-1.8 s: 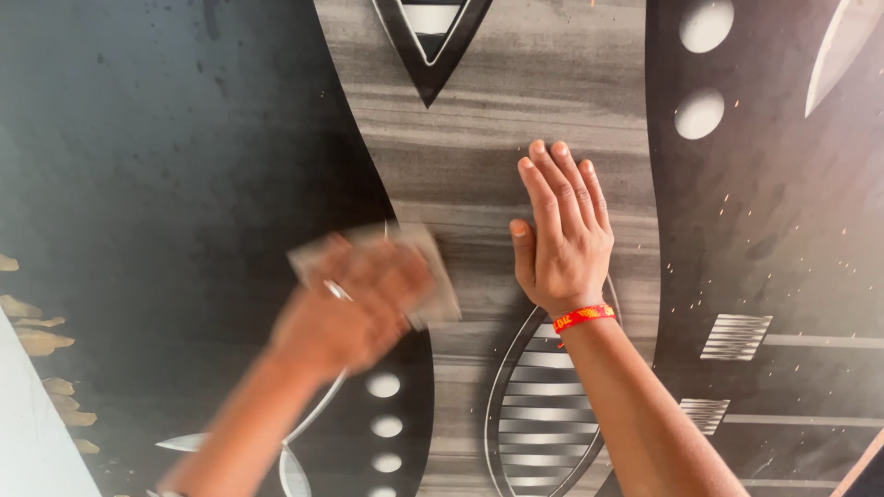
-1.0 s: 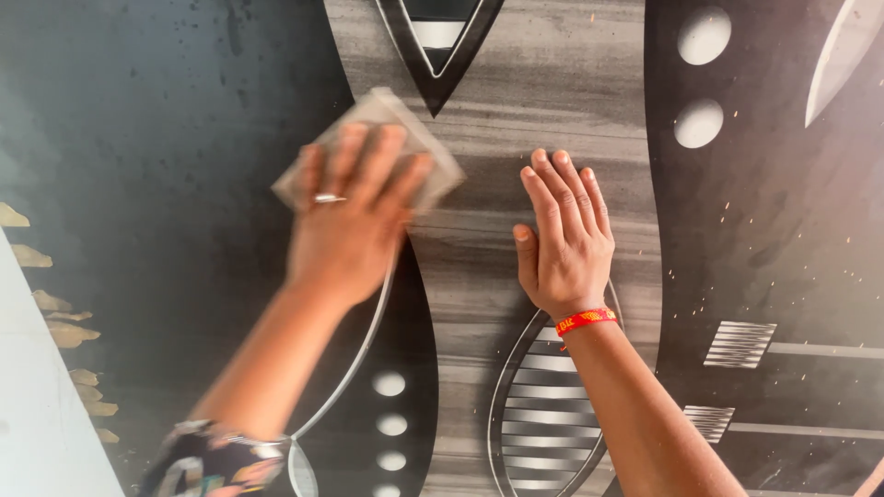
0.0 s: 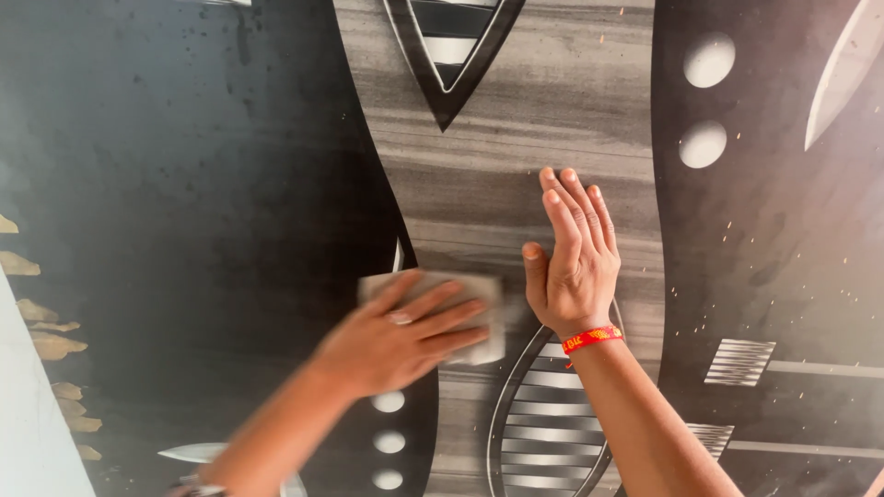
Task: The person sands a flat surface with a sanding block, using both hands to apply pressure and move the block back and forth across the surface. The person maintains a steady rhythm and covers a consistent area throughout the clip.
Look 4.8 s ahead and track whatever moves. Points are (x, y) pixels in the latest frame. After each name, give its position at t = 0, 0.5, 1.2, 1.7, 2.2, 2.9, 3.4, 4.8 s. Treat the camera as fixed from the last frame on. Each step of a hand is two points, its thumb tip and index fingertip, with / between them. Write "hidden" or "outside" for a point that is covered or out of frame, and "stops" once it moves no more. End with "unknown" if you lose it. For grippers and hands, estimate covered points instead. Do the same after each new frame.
folded grey-beige sanding pad: (432, 319) (482, 268) (463, 244) (394, 146) (349, 181) (333, 189) (504, 239) (556, 195)
left hand: (458, 357)/(501, 325) (503, 314)/(525, 275) (485, 301)/(506, 264) (436, 181)/(442, 120) (392, 223)/(416, 172) (380, 223)/(392, 167) (494, 285)/(492, 225) (409, 227)/(390, 175)
right hand: (531, 232)/(546, 191) (536, 232)/(549, 190) (529, 234)/(544, 189) (534, 229)/(541, 185) (534, 229)/(542, 189) (526, 235)/(543, 190) (480, 272)/(483, 207) (507, 215)/(500, 153)

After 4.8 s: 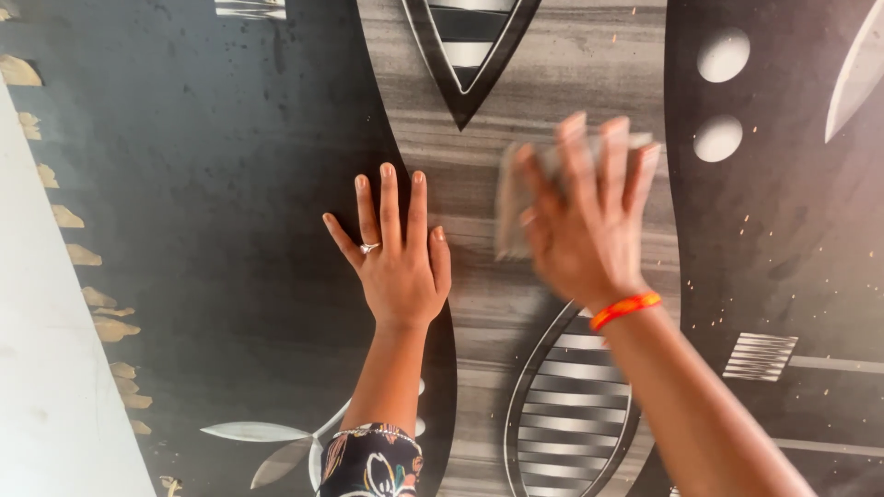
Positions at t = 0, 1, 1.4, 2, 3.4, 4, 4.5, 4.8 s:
folded grey-beige sanding pad: (577, 196) (599, 254) (509, 271) (503, 247) (542, 295) (529, 288) (500, 233) (592, 236)
right hand: (529, 215)/(523, 155) (548, 275)/(552, 218) (465, 295)/(468, 232) (452, 275)/(451, 208) (496, 324)/(488, 268) (484, 316)/(476, 260) (457, 256)/(451, 197) (546, 254)/(552, 198)

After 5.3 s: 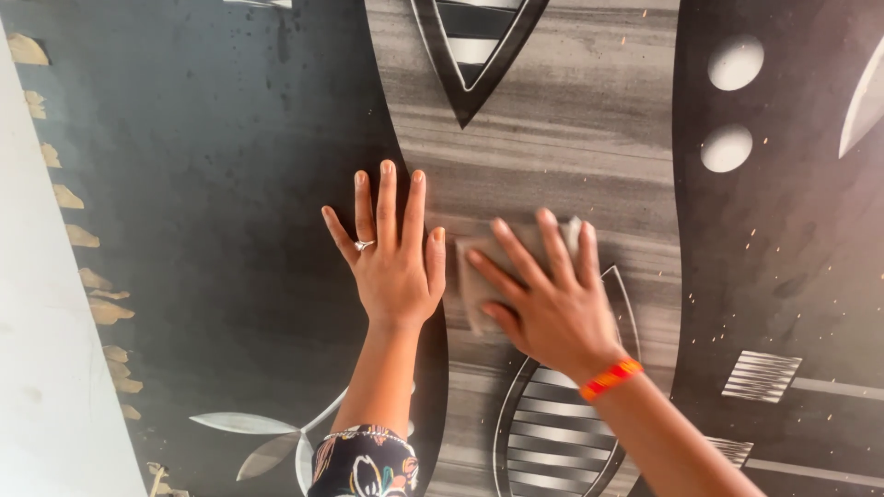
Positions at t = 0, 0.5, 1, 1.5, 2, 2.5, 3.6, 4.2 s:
folded grey-beige sanding pad: (524, 275) (490, 217) (542, 173) (588, 198) (554, 259) (489, 273) (520, 205) (540, 189)
right hand: (484, 308)/(471, 249) (447, 248)/(440, 184) (483, 198)/(493, 130) (527, 215)/(539, 152) (508, 288)/(503, 229) (447, 310)/(439, 250) (466, 240)/(470, 167) (481, 211)/(507, 139)

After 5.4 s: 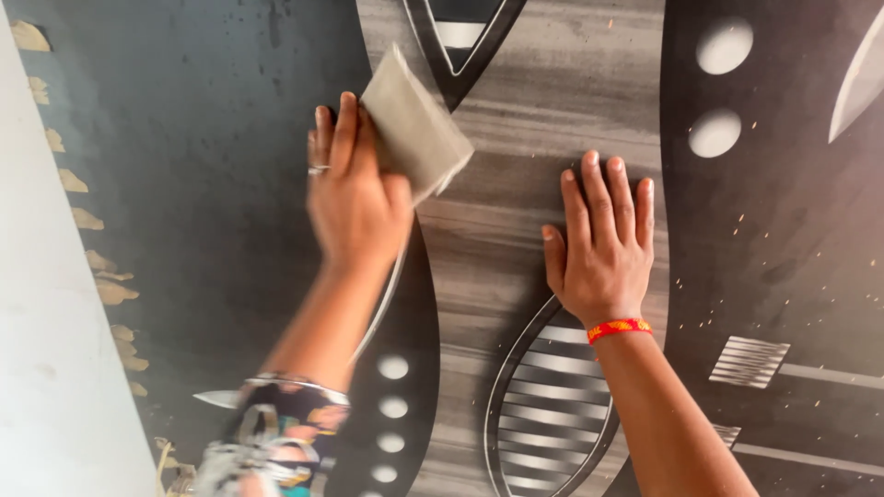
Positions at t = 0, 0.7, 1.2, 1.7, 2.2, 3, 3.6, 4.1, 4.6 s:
folded grey-beige sanding pad: (398, 131) (401, 127) (388, 194) (478, 303) (502, 218) (432, 287) (389, 273) (447, 283) (451, 198)
left hand: (385, 171)/(357, 111) (419, 178)/(403, 110) (406, 234)/(416, 176) (491, 341)/(533, 302) (523, 266)/(547, 213) (443, 321)/(475, 278) (402, 308)/(431, 267) (461, 323)/(487, 282) (471, 241)/(477, 183)
right hand: (552, 222)/(568, 174) (557, 221)/(574, 173) (558, 225)/(572, 177) (572, 229)/(572, 179) (573, 230)/(576, 191) (576, 226)/(577, 175) stops

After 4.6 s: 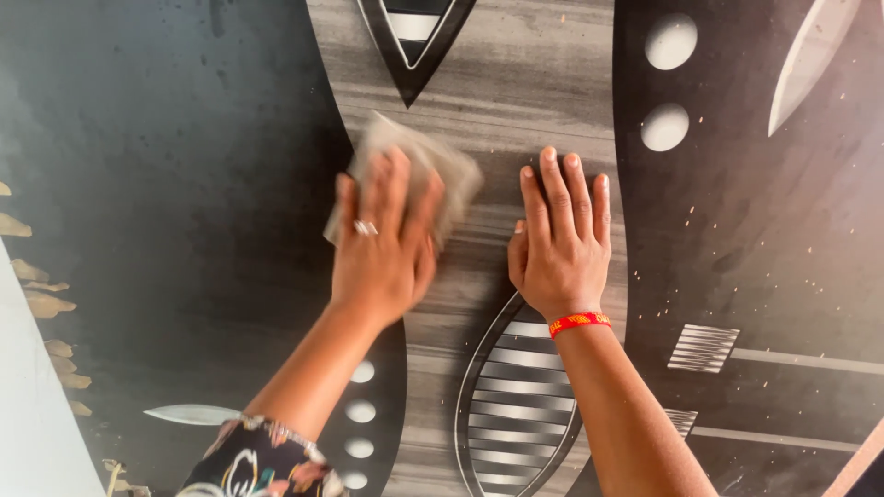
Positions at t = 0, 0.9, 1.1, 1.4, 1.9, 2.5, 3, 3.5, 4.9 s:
folded grey-beige sanding pad: (402, 192) (351, 280) (309, 175) (390, 290) (406, 225) (419, 186) (340, 161) (326, 166) (391, 202)
left hand: (423, 236)/(428, 177) (370, 318)/(395, 275) (356, 215)/(338, 153) (406, 324)/(428, 282) (431, 261)/(432, 206) (439, 236)/(447, 174) (374, 200)/(359, 136) (351, 213)/(358, 154) (416, 239)/(416, 184)

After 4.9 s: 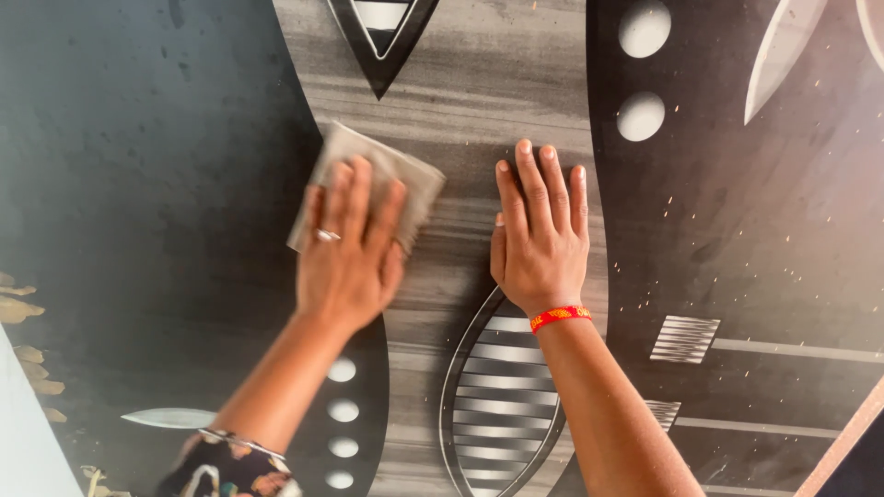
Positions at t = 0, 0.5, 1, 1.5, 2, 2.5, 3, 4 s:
folded grey-beige sanding pad: (366, 202) (323, 169) (298, 218) (372, 286) (408, 260) (332, 179) (308, 198) (348, 281)
left hand: (392, 239)/(391, 182) (367, 206)/(344, 144) (323, 262)/(329, 205) (392, 320)/(412, 274) (429, 297)/(438, 246) (372, 219)/(346, 160) (355, 242)/(338, 181) (367, 316)/(390, 271)

